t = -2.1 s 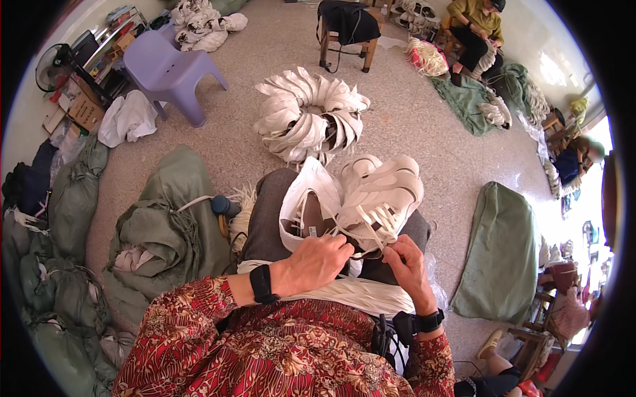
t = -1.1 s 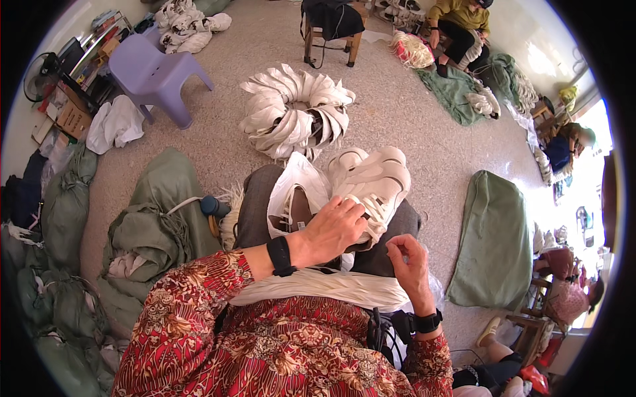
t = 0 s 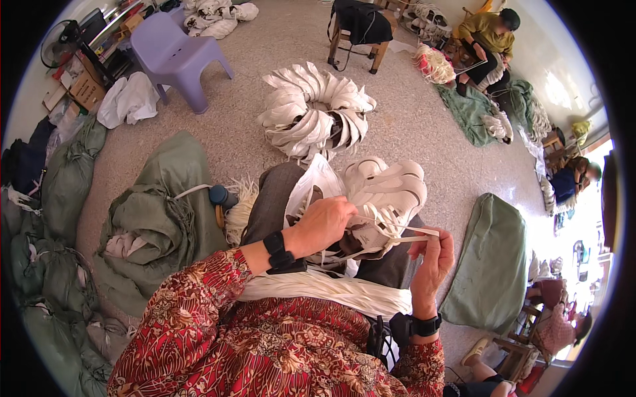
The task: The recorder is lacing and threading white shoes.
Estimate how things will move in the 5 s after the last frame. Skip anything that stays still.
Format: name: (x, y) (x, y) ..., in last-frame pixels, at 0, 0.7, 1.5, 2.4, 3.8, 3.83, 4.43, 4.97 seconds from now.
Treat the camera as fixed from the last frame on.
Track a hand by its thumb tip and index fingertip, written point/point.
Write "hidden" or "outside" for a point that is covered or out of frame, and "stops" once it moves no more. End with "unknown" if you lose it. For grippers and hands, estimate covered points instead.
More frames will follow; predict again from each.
white shoe upper: (388, 203) (389, 202) (393, 190) (388, 202) (388, 204) stops
white shoelace: (402, 230) (395, 219) (370, 213) (372, 222) (369, 230) (369, 234) (382, 246) (399, 238)
left hand: (349, 215)/(351, 215) (360, 211)/(359, 211) (360, 227)/(357, 220) (353, 223)/(355, 214) (352, 224)/(353, 217) (353, 224)/(354, 218) (358, 217)/(357, 214) (361, 217)/(357, 213)
right hand: (435, 233)/(424, 232) (429, 227)/(431, 213) (376, 217)/(374, 197) (379, 253)/(383, 255) (379, 262)/(383, 263) (382, 271)/(387, 272) (393, 288)/(396, 289) (385, 278)/(389, 278)

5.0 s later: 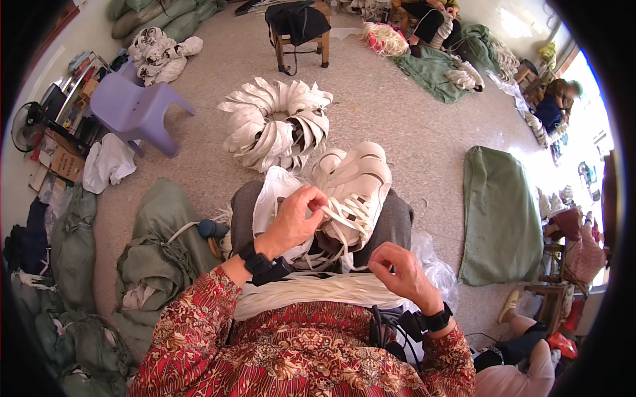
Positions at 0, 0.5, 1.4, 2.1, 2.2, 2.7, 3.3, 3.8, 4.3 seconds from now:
white shoe upper: (358, 194) (356, 190) (356, 192) (355, 191) (354, 191) (355, 204) (335, 185) hidden hidden
stack of white shoe uppers with brown lining: (275, 200) (275, 200) (275, 200) (275, 200) (275, 200) (275, 200) (293, 225) (300, 215) (300, 231)
white shoelace: (343, 226) (345, 216) (339, 221) (329, 218) (326, 218) (310, 231) (310, 231) hidden hidden
left hand: (329, 212)/(326, 209) (322, 212)/(320, 210) (320, 217)/(317, 213) (314, 205)/(315, 198) (312, 203)/(313, 196) (299, 255)/(294, 254) (312, 267)/(313, 263) (317, 259)/(323, 244) (332, 264)/(325, 249)
right hand: (372, 266)/(377, 264) (360, 236)/(365, 229) (368, 240)/(373, 240) (366, 234)/(377, 210) (369, 231)/(381, 208) (367, 234)/(365, 238) (342, 154)/(339, 170) (352, 187)/(362, 166) (341, 189)/(347, 172)

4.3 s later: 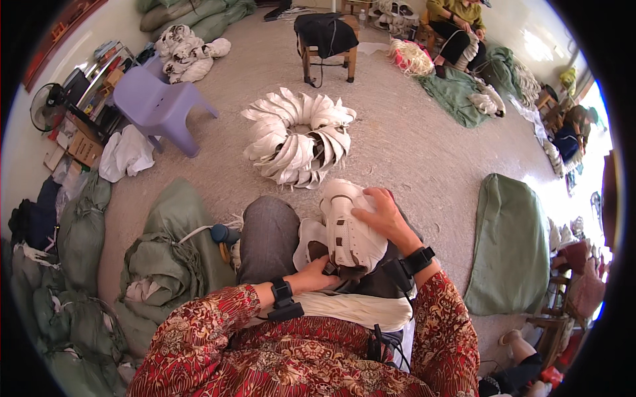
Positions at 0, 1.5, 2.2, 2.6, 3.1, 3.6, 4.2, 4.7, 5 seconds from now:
white shoe upper with mesh tongue: (353, 228) (409, 250) (421, 248) (463, 257) (479, 287) (376, 241) (374, 245) (384, 243) (382, 244)
stack of white shoe uppers with brown lining: (312, 248) (313, 249) (333, 241) (367, 254) (363, 197) (294, 208) stops
left hand: (340, 283)/(334, 267) (361, 287)/(346, 284) (383, 253)/(374, 265) (411, 271)/(388, 277) (363, 316)/(308, 312) (313, 262)/(301, 251) (362, 241)/(365, 205) (375, 249)/(372, 209) (362, 299)/(381, 257)
right hand: (357, 211)/(364, 195) (450, 248)/(447, 241) (453, 245)/(450, 239) (520, 239)/(519, 226) (552, 335)/(582, 284) (421, 240)/(418, 239) (396, 219)/(401, 222) (418, 237)/(419, 232) (395, 288)/(406, 269)

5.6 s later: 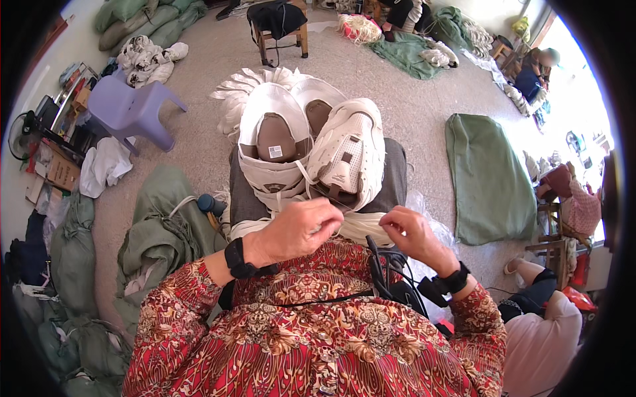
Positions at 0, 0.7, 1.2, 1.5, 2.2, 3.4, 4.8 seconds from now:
white shoe upper with mesh tongue: (348, 157) (348, 157) (348, 157) (348, 157) (348, 157) (350, 150) (356, 147)
white shoelace: hidden (353, 220) (358, 219) (308, 152) (379, 191) (364, 176) (371, 169)
left hand: (334, 228)/(339, 210) (345, 221)/(349, 214) (344, 215)/(341, 224) (209, 94)/(205, 108) (342, 193)/(330, 183) (363, 191)/(361, 174) (361, 167)/(368, 154)
right hand: (388, 226)/(386, 223) (360, 227)/(361, 224) (378, 219)/(374, 225) (408, 222)/(401, 230) (389, 161)/(382, 158) (373, 173)/(373, 170) (378, 162)/(388, 168)

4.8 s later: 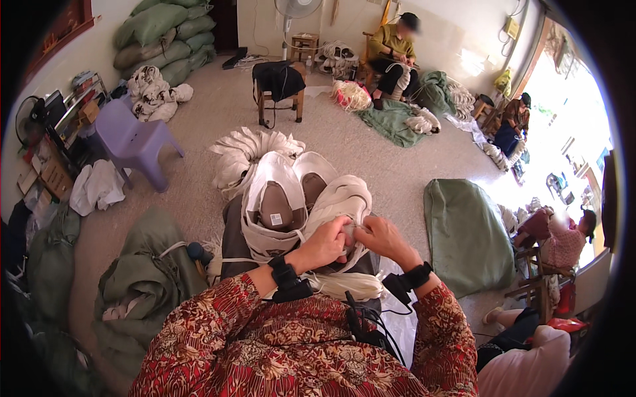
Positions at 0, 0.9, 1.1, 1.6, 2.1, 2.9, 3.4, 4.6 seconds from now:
white shoelace: (352, 236) (353, 233) (352, 232) (335, 225) (368, 241) (354, 249) (350, 264) (350, 250)
left hand: (344, 235)/(351, 224) (347, 236)/(346, 229) (345, 237)/(345, 230) (306, 218)/(305, 216) (354, 254)/(357, 242) (346, 249)/(348, 247) (325, 256)/(326, 252) (340, 246)/(339, 239)
right hand: (359, 231)/(367, 236) (360, 234)/(361, 237) (359, 239)/(362, 244) (355, 237)/(359, 232) (391, 225)/(376, 215) (351, 254)/(344, 252) (376, 251)/(370, 247) (359, 255)/(355, 250)

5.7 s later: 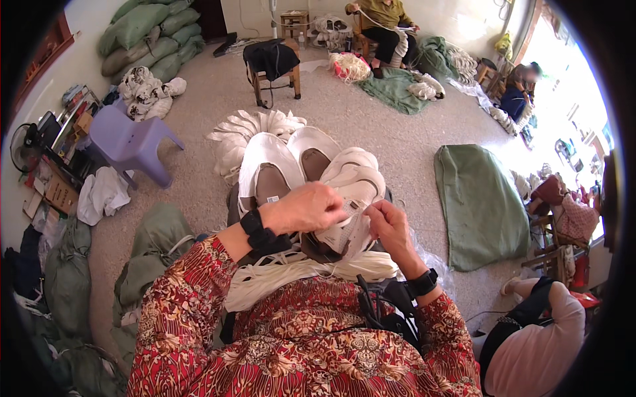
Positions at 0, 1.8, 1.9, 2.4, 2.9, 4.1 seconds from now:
white shoelace: (356, 215) (349, 220) (351, 221) (345, 231) (347, 237) (346, 241)
left hand: (338, 216)/(334, 209) (342, 205)/(340, 199) (346, 207)/(344, 202) (352, 202)/(355, 182) (338, 225)/(352, 219) (351, 228)/(357, 216)
right hand: (368, 209)/(365, 215) (367, 212)/(365, 217) (364, 214)/(363, 218) (367, 213)/(365, 213) (365, 217)/(365, 219) (358, 233)/(359, 234)

